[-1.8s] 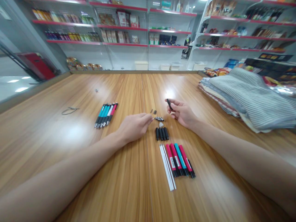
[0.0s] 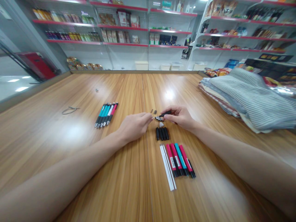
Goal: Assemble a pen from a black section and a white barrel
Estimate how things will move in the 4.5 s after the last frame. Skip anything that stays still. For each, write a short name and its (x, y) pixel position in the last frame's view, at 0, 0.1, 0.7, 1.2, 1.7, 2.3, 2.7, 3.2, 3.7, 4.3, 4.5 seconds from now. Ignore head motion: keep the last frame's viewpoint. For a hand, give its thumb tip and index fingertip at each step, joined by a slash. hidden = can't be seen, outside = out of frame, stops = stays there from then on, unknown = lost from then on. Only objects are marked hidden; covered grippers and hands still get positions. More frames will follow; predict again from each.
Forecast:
black pen grip section: (165, 114) (164, 115) (160, 118) (159, 118) stops
right hand: (164, 117)/(161, 113) (163, 118)/(162, 112) (159, 122)/(160, 118) (161, 122)/(159, 120) (161, 122)/(160, 120) (161, 122)/(160, 120) (161, 123)/(160, 119) (161, 122)/(159, 119) (161, 121)/(160, 118) (161, 120)/(162, 121) (161, 121)/(160, 119)

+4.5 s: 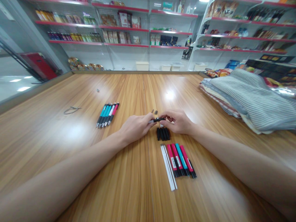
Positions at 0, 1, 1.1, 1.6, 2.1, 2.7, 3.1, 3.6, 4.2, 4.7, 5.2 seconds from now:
right hand: (162, 122)/(161, 120) (161, 122)/(163, 122) (161, 122)/(163, 122) (162, 120)/(162, 119) (162, 120)/(163, 119) (164, 119)/(162, 118) (166, 118)/(164, 117) (166, 119)/(164, 118) (166, 116)/(168, 113) (167, 115)/(169, 116) (168, 115)/(168, 115)

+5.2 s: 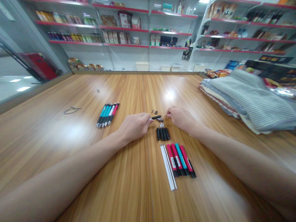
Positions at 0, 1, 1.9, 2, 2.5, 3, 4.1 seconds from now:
right hand: (168, 115)/(168, 115) (171, 107)/(169, 109) (164, 113)/(163, 112) (163, 115)/(162, 114) (162, 117)/(161, 115) (162, 119)/(161, 116) (163, 119)/(162, 118)

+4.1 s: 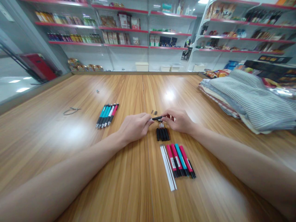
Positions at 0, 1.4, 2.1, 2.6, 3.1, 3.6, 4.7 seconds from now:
black pen grip section: (157, 118) (157, 119) (157, 120) (157, 120) (158, 121) (158, 120) (166, 113)
white pen barrel: (151, 120) (151, 120) (151, 121) (151, 121) (152, 121) (152, 121) (153, 114)
left hand: (153, 122)/(148, 124) (153, 122)/(149, 124) (153, 123)/(149, 124) (153, 123)/(149, 124) (153, 124)/(149, 125) (153, 123)/(149, 125) (145, 110)/(142, 121)
right hand: (163, 119)/(162, 118) (165, 119)/(164, 119) (164, 119)/(169, 123) (162, 118)/(167, 122) (163, 122)/(169, 125) (162, 121)/(168, 123) (171, 110)/(179, 118)

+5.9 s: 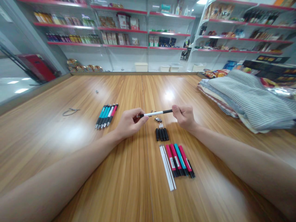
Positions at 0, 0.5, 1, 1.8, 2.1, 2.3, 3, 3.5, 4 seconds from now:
black pen grip section: (167, 112) (168, 112) (167, 114) (166, 114) (166, 114) (166, 113) (165, 113) (164, 117) (165, 114)
white pen barrel: (153, 114) (155, 115) (152, 119) (154, 116) (155, 116) (153, 116) (153, 115) (149, 121) (152, 117)
left hand: (148, 119)/(144, 121) (149, 118)/(145, 124) (151, 124)/(147, 128) (147, 117)/(143, 126) (148, 117)/(145, 123) (149, 118)/(146, 121) (147, 114)/(142, 123) (146, 120)/(141, 129) (150, 118)/(148, 122)
right hand: (173, 107)/(178, 118) (173, 107)/(178, 118) (172, 110)/(178, 120) (172, 110)/(177, 119) (173, 110)/(180, 119) (173, 109)/(179, 119) (171, 111)/(178, 118) (170, 114)/(177, 121) (170, 109)/(179, 119)

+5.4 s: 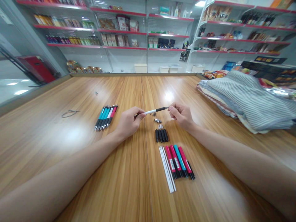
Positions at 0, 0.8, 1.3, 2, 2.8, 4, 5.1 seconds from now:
black pen grip section: (160, 109) (149, 110) (161, 135) (151, 138) (151, 138) (146, 137) (95, 110)
white pen barrel: (148, 113) (137, 107) (150, 119) (149, 123) (149, 123) (146, 123) (102, 101)
silver pen tip: (167, 107) (157, 112) (167, 140) (152, 147) (153, 146) (147, 145) (91, 117)
left hand: (145, 115)/(145, 116) (130, 101)/(133, 107) (150, 112)/(150, 114) (151, 115)/(151, 107) (150, 115)/(147, 109) (149, 113)/(153, 113) (111, 95)/(111, 96)
right hand: (171, 107)/(170, 112) (164, 117)/(164, 116) (158, 129)/(150, 128) (158, 132)/(148, 129) (158, 131)/(148, 127) (159, 128)/(150, 126) (160, 128)/(152, 126)

